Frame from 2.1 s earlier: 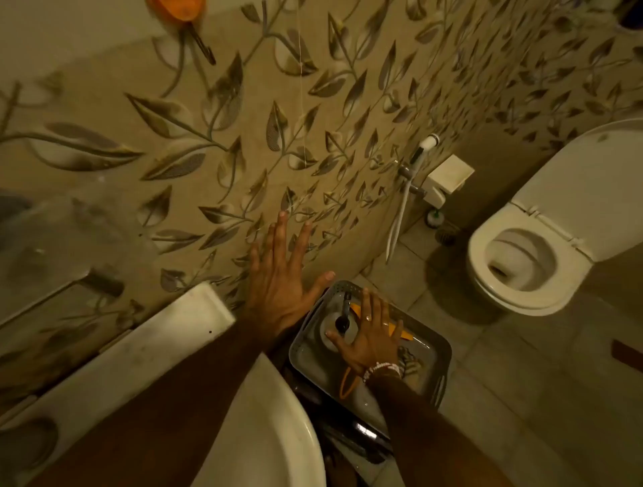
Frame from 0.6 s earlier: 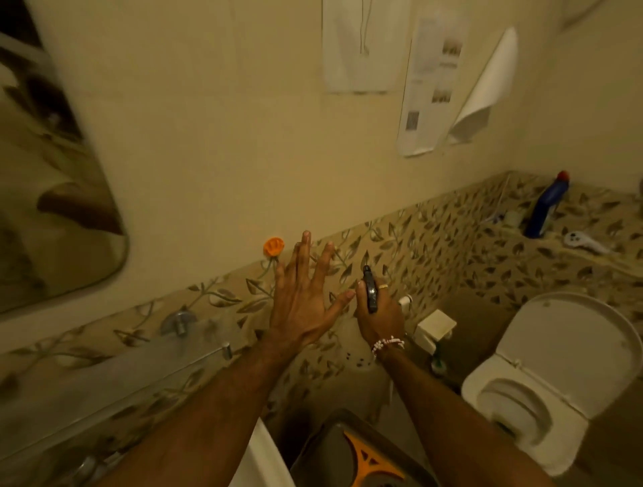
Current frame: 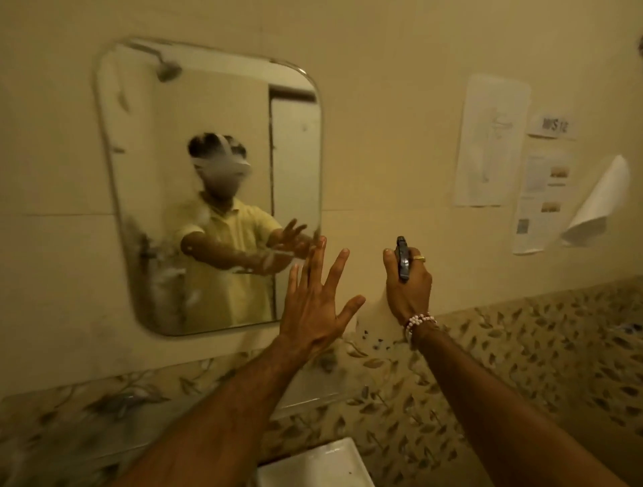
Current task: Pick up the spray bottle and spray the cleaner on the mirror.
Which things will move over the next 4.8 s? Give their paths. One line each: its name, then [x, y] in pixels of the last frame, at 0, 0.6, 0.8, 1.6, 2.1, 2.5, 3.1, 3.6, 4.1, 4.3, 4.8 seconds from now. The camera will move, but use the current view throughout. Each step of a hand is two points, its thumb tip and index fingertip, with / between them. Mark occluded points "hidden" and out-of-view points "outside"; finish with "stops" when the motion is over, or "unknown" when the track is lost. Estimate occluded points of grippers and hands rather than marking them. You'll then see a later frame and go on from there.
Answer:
white spray bottle with black trigger: [382, 313] [261, 229] [228, 219] [291, 211] [221, 262] [297, 260] [228, 309] [306, 312] [226, 368] [258, 363] [279, 376]
left hand: [357, 293]/[339, 248] [199, 216]/[159, 166] [170, 211]/[125, 161] [177, 212]/[141, 163] [150, 215]/[113, 167] [191, 221]/[158, 174] [155, 233]/[120, 188] [194, 248]/[165, 203] [156, 266]/[124, 221] [164, 273]/[133, 229] [188, 288]/[157, 244]
right hand: [385, 247]/[387, 254] [237, 146]/[241, 160] [202, 126]/[206, 148] [285, 135]/[283, 150] [199, 178]/[205, 190] [298, 184]/[301, 196] [201, 235]/[209, 248] [298, 239]/[302, 247] [202, 296]/[210, 302] [242, 291]/[250, 294] [257, 307]/[263, 309]

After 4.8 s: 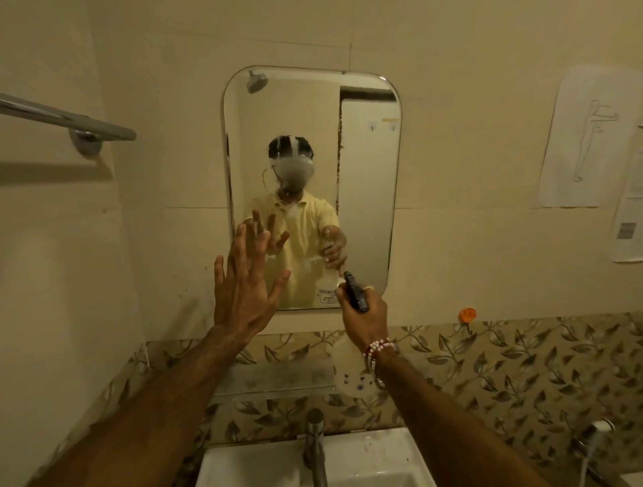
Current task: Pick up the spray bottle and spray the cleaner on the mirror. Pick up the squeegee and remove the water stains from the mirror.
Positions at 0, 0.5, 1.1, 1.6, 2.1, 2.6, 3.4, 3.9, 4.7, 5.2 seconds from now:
white spray bottle with black trigger: [356, 349] [329, 381] [381, 381] [462, 407] [529, 441] [514, 481] outside outside stops
orange squeegee: hidden hidden hidden outside outside outside outside outside [578, 449] [561, 295]
left hand: [283, 270]/[260, 232] [267, 280]/[245, 244] [332, 292]/[315, 254] [418, 330]/[402, 294] [492, 396]/[482, 362] [487, 450]/[489, 415] [480, 482]/[471, 441] [479, 480]/[475, 440] [531, 404]/[520, 362] [507, 306]/[498, 266]
right hand: [336, 290]/[340, 293] [310, 319]/[315, 324] [369, 318]/[373, 326] [457, 340]/[460, 354] [502, 397]/[521, 391] [491, 465]/[519, 457] outside unknown

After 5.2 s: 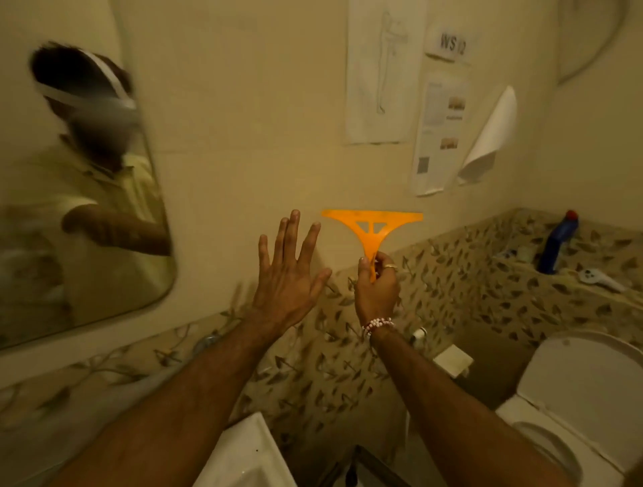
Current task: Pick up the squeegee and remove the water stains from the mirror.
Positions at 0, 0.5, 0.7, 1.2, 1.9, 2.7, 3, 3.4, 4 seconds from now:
orange squeegee: [372, 241] [65, 73] outside outside outside [32, 55] outside outside outside
left hand: [322, 265]/[307, 219] [62, 202]/[20, 128] outside outside outside outside outside outside outside
right hand: [362, 254]/[364, 251] [80, 112]/[105, 110] outside outside outside [47, 73]/[29, 107] outside outside outside

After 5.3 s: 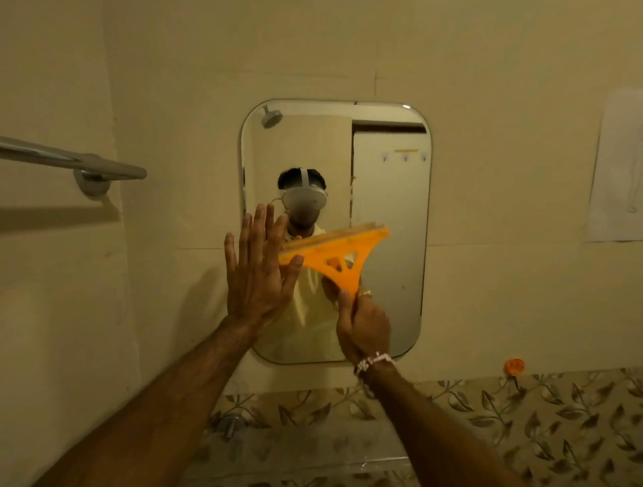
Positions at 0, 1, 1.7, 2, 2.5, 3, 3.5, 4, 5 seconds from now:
orange squeegee: [344, 269] [385, 328] [413, 223] [418, 228] [413, 354] [310, 365] [268, 349] [345, 355] [467, 370]
left hand: [297, 254]/[279, 215] [329, 303]/[311, 264] [358, 230]/[344, 185] [369, 230]/[354, 188] [355, 313]/[341, 273] [280, 312]/[265, 279] [238, 331]/[223, 297] [293, 330]/[282, 298] [393, 348]/[384, 312]
right hand: [345, 289]/[342, 304] [383, 340]/[386, 365] [419, 231]/[416, 254] [424, 238]/[420, 259] [412, 366]/[414, 389] [314, 384]/[339, 395] [277, 361]/[302, 371] [353, 368]/[380, 376] [465, 379]/[492, 391]

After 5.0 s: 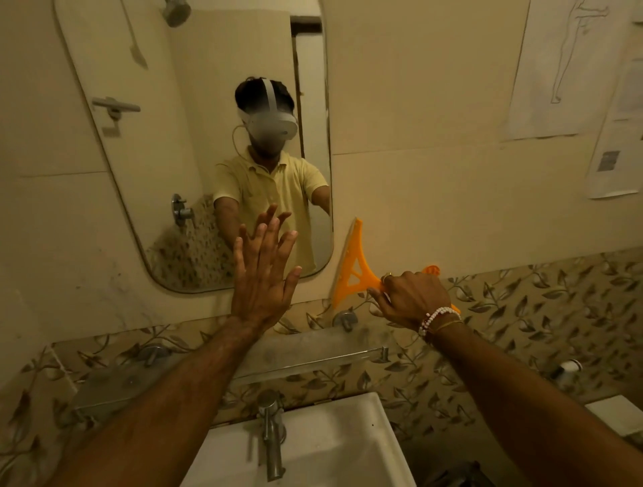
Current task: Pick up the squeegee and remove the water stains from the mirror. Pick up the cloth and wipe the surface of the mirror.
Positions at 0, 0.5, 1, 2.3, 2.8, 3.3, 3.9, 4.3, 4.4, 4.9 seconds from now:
orange squeegee: [364, 278] [429, 288] [521, 351] outside outside outside outside hidden hidden hidden
checkered cloth: hidden hidden outside outside outside outside [502, 290] [367, 172] [297, 134] outside
left hand: [296, 265]/[288, 230] [382, 276]/[378, 243] [486, 330]/[485, 300] [496, 477]/[495, 448] [495, 480]/[495, 449] [513, 464]/[510, 430] [499, 289]/[490, 253] [337, 212]/[331, 166] [290, 198]/[282, 149] [134, 139]/[117, 90]
right hand: [369, 287]/[394, 296] [432, 302]/[455, 320] [517, 367]/[518, 393] outside outside outside [497, 296]/[505, 278] [366, 181]/[368, 157] [319, 149]/[319, 123] outside

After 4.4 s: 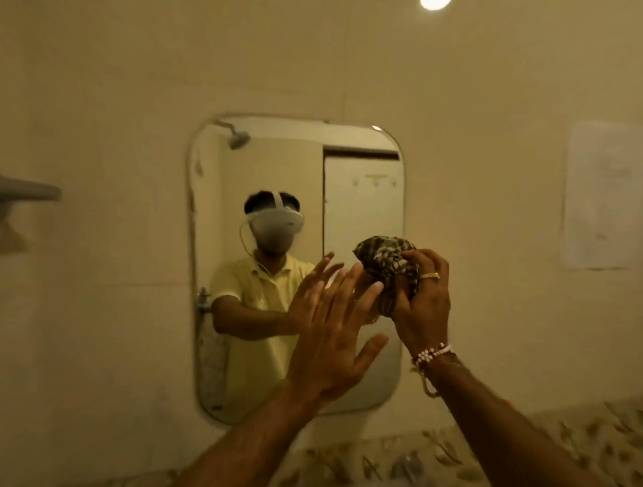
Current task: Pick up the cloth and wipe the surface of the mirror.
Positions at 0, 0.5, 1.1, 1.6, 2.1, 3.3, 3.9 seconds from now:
checkered cloth: [388, 264] [355, 132] [195, 122] [321, 133] [344, 157] [394, 198] [196, 241]
left hand: [382, 328]/[374, 278] [238, 262]/[229, 218] [193, 233]/[182, 200] [241, 236]/[223, 199] [220, 248]/[203, 209] [224, 263]/[205, 225] [176, 263]/[162, 230]
right hand: [402, 276]/[405, 253] [356, 141]/[368, 124] [197, 159]/[193, 115] [322, 160]/[322, 125] [322, 172]/[340, 146] [377, 206]/[393, 186] [179, 283]/[180, 242]

